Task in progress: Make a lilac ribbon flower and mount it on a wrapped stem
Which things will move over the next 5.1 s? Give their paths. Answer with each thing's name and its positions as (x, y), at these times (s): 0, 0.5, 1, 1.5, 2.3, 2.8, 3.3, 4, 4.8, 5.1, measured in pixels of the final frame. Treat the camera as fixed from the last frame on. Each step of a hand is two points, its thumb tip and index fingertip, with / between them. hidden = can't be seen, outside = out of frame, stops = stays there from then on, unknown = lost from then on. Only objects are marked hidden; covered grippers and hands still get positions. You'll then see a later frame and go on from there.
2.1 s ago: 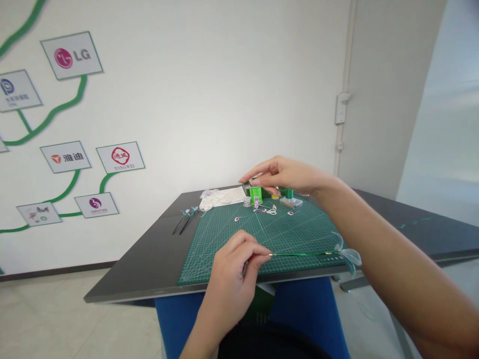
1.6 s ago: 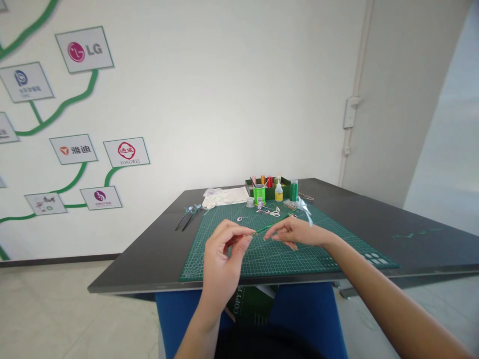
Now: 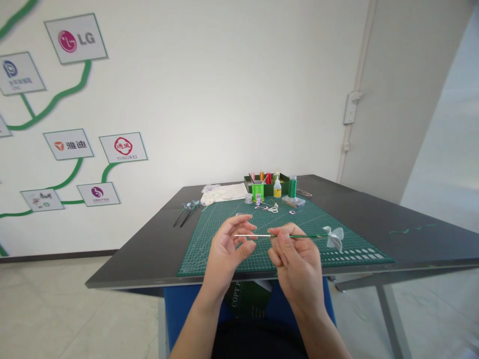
ribbon flower on green-wrapped stem: (292, 236) (279, 240) (271, 243) (266, 254) (262, 234) (264, 236) (270, 237) (279, 239) (281, 240) (287, 240)
green wrapping thread: hidden hidden hidden (276, 324) (276, 324) (270, 325) (263, 326) (269, 327) (264, 263) (263, 245)
left hand: (259, 240)/(252, 219) (263, 238)/(258, 244) (255, 234)/(251, 240) (261, 246)/(258, 254) (265, 234)/(258, 232) (251, 230)/(246, 229) (257, 232)/(254, 233) (263, 238)/(260, 238) (264, 240)/(260, 239) (267, 243)/(262, 244)
right hand: (278, 226)/(273, 239) (265, 232)/(256, 240) (256, 247)/(252, 231) (277, 251)/(261, 246) (269, 230)/(266, 247) (293, 236)/(282, 217) (261, 235)/(259, 227) (268, 232)/(270, 244) (269, 236)/(272, 240) (273, 238)/(276, 239)

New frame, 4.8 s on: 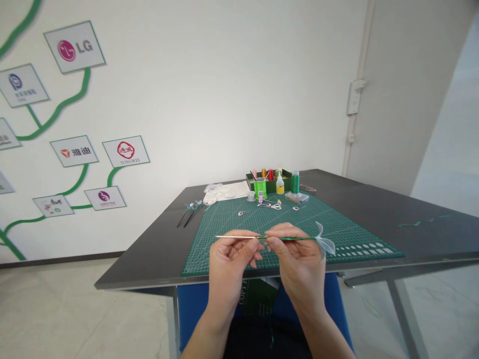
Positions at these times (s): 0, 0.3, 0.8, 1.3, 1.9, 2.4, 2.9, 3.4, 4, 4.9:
ribbon flower on green-wrapped stem: (280, 238) (286, 238) (294, 236) (288, 247) (306, 232) (301, 226) (299, 225) (295, 227) (294, 242) (299, 231)
green wrapping thread: (263, 262) (262, 244) (253, 256) (243, 248) (273, 281) (300, 310) (292, 297) (296, 297) (243, 224) (287, 322)
left hand: (263, 239)/(259, 237) (266, 242)/(261, 243) (249, 253)/(247, 263) (245, 239)/(243, 250) (271, 257)/(267, 261) (287, 273)/(297, 298) (284, 271)/(295, 287) (294, 282)/(306, 293) (248, 221)/(256, 214) (293, 307)/(316, 310)
right hand: (268, 235)/(271, 239) (272, 236)/(275, 238) (280, 234)/(279, 238) (285, 237)/(281, 251) (291, 226)/(288, 233) (292, 218)/(287, 228) (288, 218)/(284, 227) (280, 224)/(278, 231) (291, 230)/(294, 252) (284, 227)/(280, 235)

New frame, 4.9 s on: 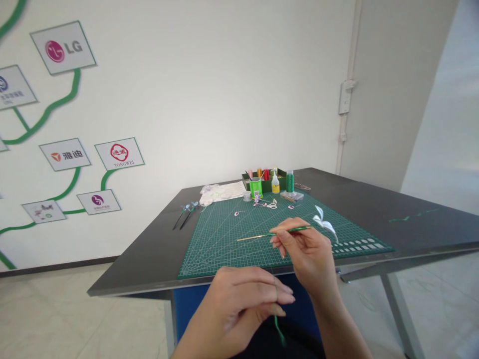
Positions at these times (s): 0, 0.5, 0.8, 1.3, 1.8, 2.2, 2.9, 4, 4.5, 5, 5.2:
ribbon flower on green-wrapped stem: (290, 230) (280, 237) (281, 246) (296, 233) (297, 229) (301, 228) (330, 229) (286, 230) (273, 246) (284, 241) (291, 236)
green wrapping thread: (278, 321) (247, 239) (247, 227) (265, 247) hidden hidden hidden (270, 284) (242, 301) (255, 297) (261, 295)
left hand: (283, 305)/(305, 308) (250, 242)/(272, 244) (255, 226)/(269, 230) (274, 249)/(279, 251) (265, 246)/(269, 236) (251, 240)/(256, 241) (246, 247)/(243, 252) (273, 273)/(294, 271) (240, 258)/(252, 248) (254, 245)/(265, 254) (271, 267)/(278, 277)
right hand: (276, 227)/(272, 234) (272, 233)/(270, 245) (278, 235)/(275, 250) (290, 228)/(285, 233) (297, 223)/(292, 227) (303, 222)/(297, 226) (329, 223)/(322, 228) (276, 224)/(272, 232) (263, 244)/(263, 259) (280, 236)/(275, 248) (288, 229)/(283, 240)

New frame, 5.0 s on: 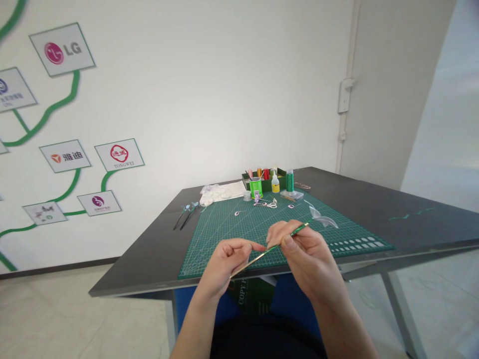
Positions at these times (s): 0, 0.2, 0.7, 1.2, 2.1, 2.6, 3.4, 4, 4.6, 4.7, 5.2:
ribbon flower on green-wrapped stem: (284, 240) (291, 234) (293, 229) (285, 235) (298, 231) (301, 227) (300, 234) (305, 228) (297, 228) (296, 227) (297, 234)
green wrapping thread: (256, 295) (261, 294) (275, 290) (240, 249) (277, 262) (285, 282) (247, 230) (272, 304) (266, 263) (255, 245) (248, 220)
left hand: (254, 245)/(265, 254) (272, 266)/(279, 276) (288, 301)/(300, 308) (247, 262)/(260, 258) (276, 256)/(282, 248) (294, 301)/(316, 302) (255, 221)/(262, 219) (294, 276)/(296, 284) (265, 277)/(272, 297) (254, 255)/(259, 273) (250, 214)/(250, 229)
right hand: (280, 235)/(275, 247) (287, 228)/(283, 239) (284, 224)/(277, 232) (276, 230)/(271, 240) (295, 223)/(290, 234) (295, 220)/(288, 228) (299, 225)/(293, 236) (301, 220)/(296, 229) (288, 221)/(284, 230) (288, 222)/(283, 231) (297, 223)/(291, 237)

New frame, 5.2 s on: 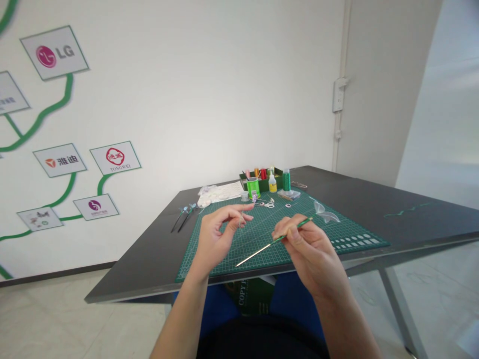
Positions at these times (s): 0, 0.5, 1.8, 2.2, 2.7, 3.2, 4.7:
ribbon flower on green-wrapped stem: (289, 234) (301, 224) (294, 234) (302, 227) (295, 230) (295, 235) (295, 231)
green wrapping thread: (241, 221) (277, 268) (247, 227) (269, 290) (265, 260) (252, 228) (249, 222)
left hand: (244, 215)/(244, 230) (279, 264)/(277, 277) (254, 222)/(263, 218) (282, 263)/(291, 265) (265, 265)/(276, 275) (256, 225)/(259, 237) (252, 217)/(264, 209)
right hand: (288, 224)/(283, 238) (298, 215)/(293, 225) (293, 225)/(288, 238) (296, 220)/(292, 228) (286, 223)/(282, 232) (293, 227)/(287, 238) (291, 224)/(285, 234)

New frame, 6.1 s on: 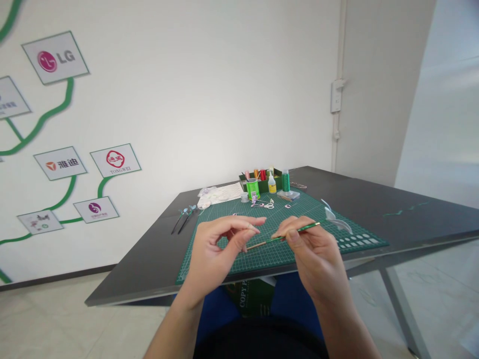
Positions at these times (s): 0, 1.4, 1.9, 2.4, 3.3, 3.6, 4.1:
green wrapping thread: (249, 231) (270, 297) (252, 222) (266, 281) (247, 227) (259, 231) (276, 255)
left hand: (255, 228)/(262, 239) (289, 280)/(303, 276) (261, 218)/(270, 217) (282, 255)/(290, 262) (251, 230)/(265, 236) (264, 223)/(261, 239) (278, 244)/(267, 250)
right hand: (285, 226)/(281, 238) (278, 232)/(274, 241) (289, 233)/(283, 244) (297, 222)/(291, 233) (292, 227)/(285, 235) (296, 226)/(291, 237) (296, 223)/(293, 231)

